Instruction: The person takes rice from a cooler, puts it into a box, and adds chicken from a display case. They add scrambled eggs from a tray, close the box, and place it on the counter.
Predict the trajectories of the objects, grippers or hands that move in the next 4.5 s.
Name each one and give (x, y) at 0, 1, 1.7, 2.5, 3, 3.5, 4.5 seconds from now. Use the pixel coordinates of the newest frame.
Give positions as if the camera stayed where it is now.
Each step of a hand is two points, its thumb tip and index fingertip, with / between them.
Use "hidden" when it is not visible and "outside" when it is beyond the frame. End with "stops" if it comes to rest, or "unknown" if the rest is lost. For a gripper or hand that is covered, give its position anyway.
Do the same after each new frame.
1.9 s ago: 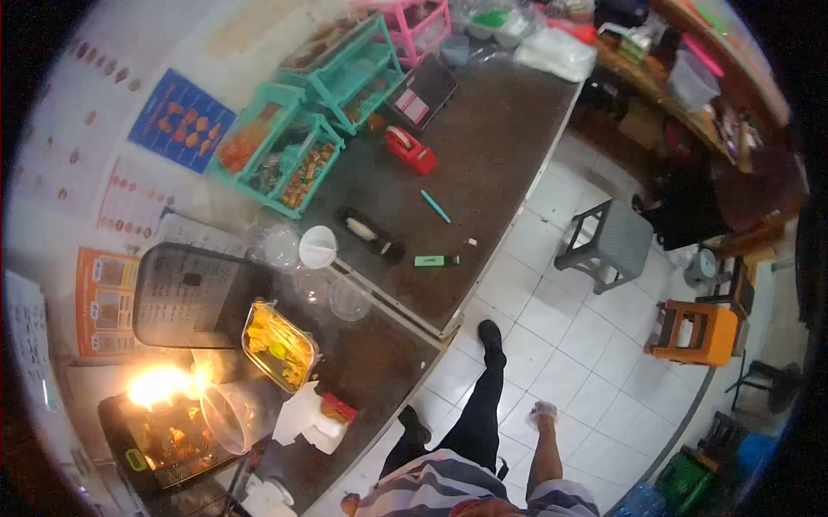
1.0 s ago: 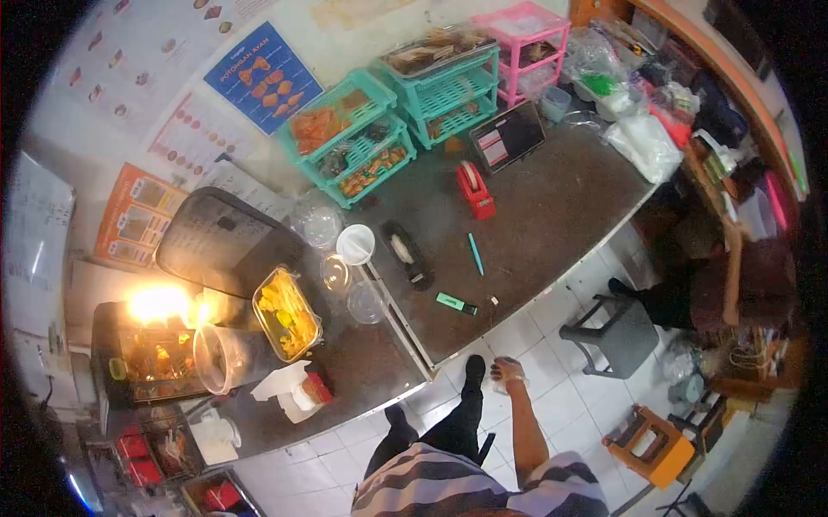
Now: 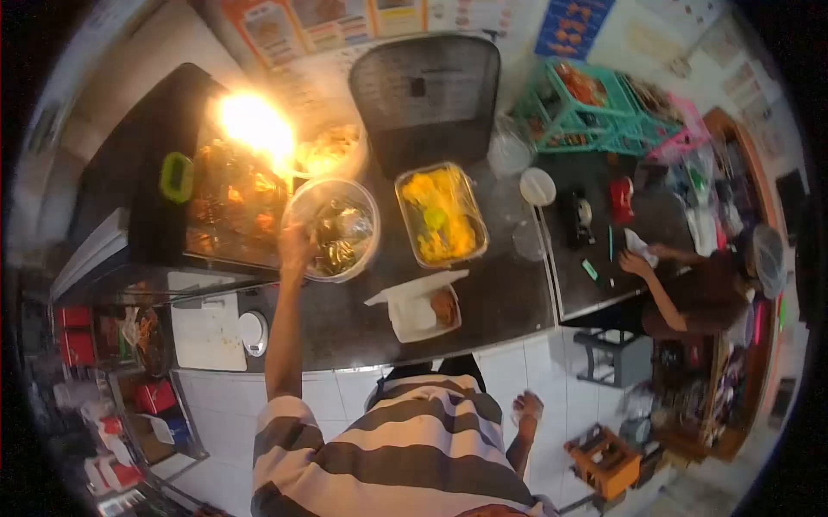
white paper takeaway box: (423, 310) (423, 305) (509, 287) stops
left hand: (309, 229)/(307, 225) (399, 310)/(402, 311) (515, 360)/(517, 350) (414, 331)/(422, 316) (383, 313)/(388, 305) (434, 302)/(431, 299) (405, 350)/(403, 343)
right hand: (528, 392)/(527, 394) (513, 332)/(513, 324) (500, 294)/(507, 281) (419, 328)/(426, 304) (493, 334)/(474, 327) (678, 111)/(679, 108) (674, 166)/(667, 169)

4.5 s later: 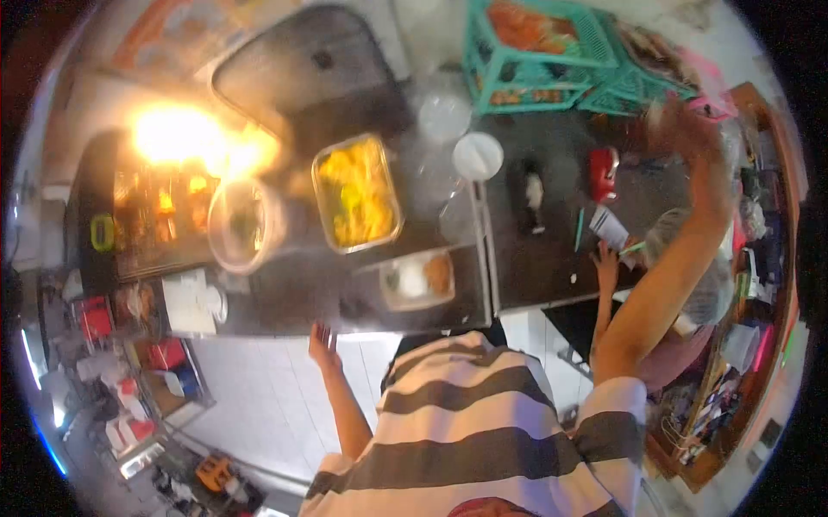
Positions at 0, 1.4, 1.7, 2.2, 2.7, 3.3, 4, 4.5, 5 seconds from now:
left hand: (312, 333)/(317, 325) (381, 293)/(378, 288) (387, 291)/(384, 288) (379, 295)/(385, 292) (386, 287)/(389, 290) (387, 285)/(392, 295) (389, 289)/(392, 287) (393, 285)/(383, 263) (393, 316)/(393, 271)
right hand: (618, 163)/(607, 165) (458, 287)/(458, 279) (455, 290)/(459, 279) (456, 285)/(454, 283) (442, 276)/(458, 282) (449, 276)/(456, 281) (446, 288)/(451, 289) (434, 285)/(440, 267) (438, 316)/(421, 284)

